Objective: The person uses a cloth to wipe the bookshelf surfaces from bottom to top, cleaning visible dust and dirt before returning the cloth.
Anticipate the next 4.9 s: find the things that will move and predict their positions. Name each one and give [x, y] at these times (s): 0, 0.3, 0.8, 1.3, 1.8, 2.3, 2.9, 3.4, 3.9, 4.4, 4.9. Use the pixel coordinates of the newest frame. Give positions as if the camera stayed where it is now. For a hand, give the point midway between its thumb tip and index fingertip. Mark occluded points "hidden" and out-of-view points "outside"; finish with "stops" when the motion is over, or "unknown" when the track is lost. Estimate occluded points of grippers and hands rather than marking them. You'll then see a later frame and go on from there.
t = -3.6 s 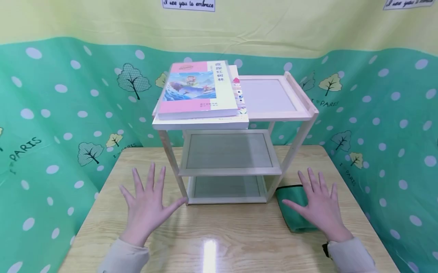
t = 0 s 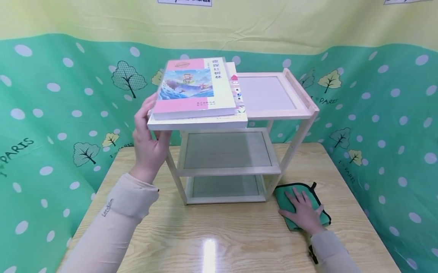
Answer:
green cloth with black trim: [300, 205] [300, 205] [299, 205] [296, 205] [295, 206] [288, 216] [270, 218] [259, 218] [250, 210] [246, 198] [246, 193]
right hand: [281, 203] [283, 203] [286, 202] [292, 199] [290, 199] [284, 206] [263, 210] [254, 211] [245, 204] [241, 195] [241, 190]

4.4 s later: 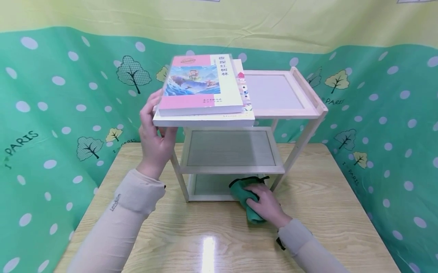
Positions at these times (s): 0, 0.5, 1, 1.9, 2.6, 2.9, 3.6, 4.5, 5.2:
green cloth with black trim: [249, 197] [249, 193] [247, 192] [245, 193] [237, 193] [233, 193] [228, 193] [215, 196] [209, 199]
right hand: [244, 195] [243, 189] [240, 191] [236, 193] [228, 194] [224, 194] [219, 194] [206, 200] [200, 209]

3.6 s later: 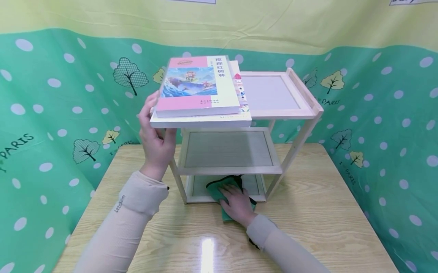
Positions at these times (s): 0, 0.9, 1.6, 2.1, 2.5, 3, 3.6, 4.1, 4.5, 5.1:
green cloth with black trim: [227, 193] [213, 197] [207, 200] [207, 201] [211, 199] [219, 198] [228, 199] [239, 199] [242, 199] [246, 199]
right hand: [217, 195] [204, 201] [198, 210] [199, 209] [205, 208] [214, 205] [224, 203] [235, 201] [238, 200] [243, 200]

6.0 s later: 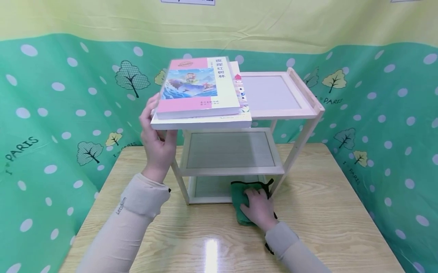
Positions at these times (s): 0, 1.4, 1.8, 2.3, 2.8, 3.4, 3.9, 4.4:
green cloth with black trim: [248, 199] [243, 195] [240, 194] [236, 193] [233, 192] [233, 192] [229, 191] [220, 191]
right hand: [241, 200] [238, 193] [235, 190] [231, 189] [227, 189] [224, 204] [222, 200] [213, 202]

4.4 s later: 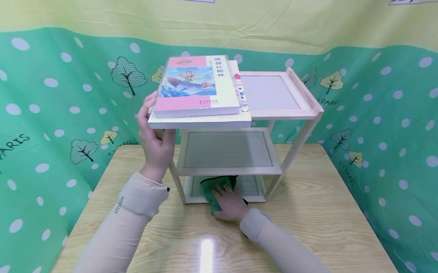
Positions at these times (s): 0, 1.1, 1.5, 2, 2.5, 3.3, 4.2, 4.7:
green cloth with black trim: [217, 191] [204, 190] [198, 191] [199, 192] [204, 195] [213, 198] [222, 201] [227, 201]
right hand: [210, 202] [195, 199] [189, 203] [191, 204] [199, 203] [208, 204] [217, 205] [222, 205]

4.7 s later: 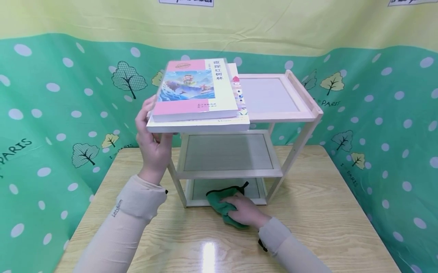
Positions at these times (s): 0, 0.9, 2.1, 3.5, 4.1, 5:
green cloth with black trim: [227, 204] [239, 205] [243, 200] [250, 154] [249, 155] [243, 155]
right hand: [222, 208] [235, 206] [245, 212] [245, 159] [245, 161] [236, 163]

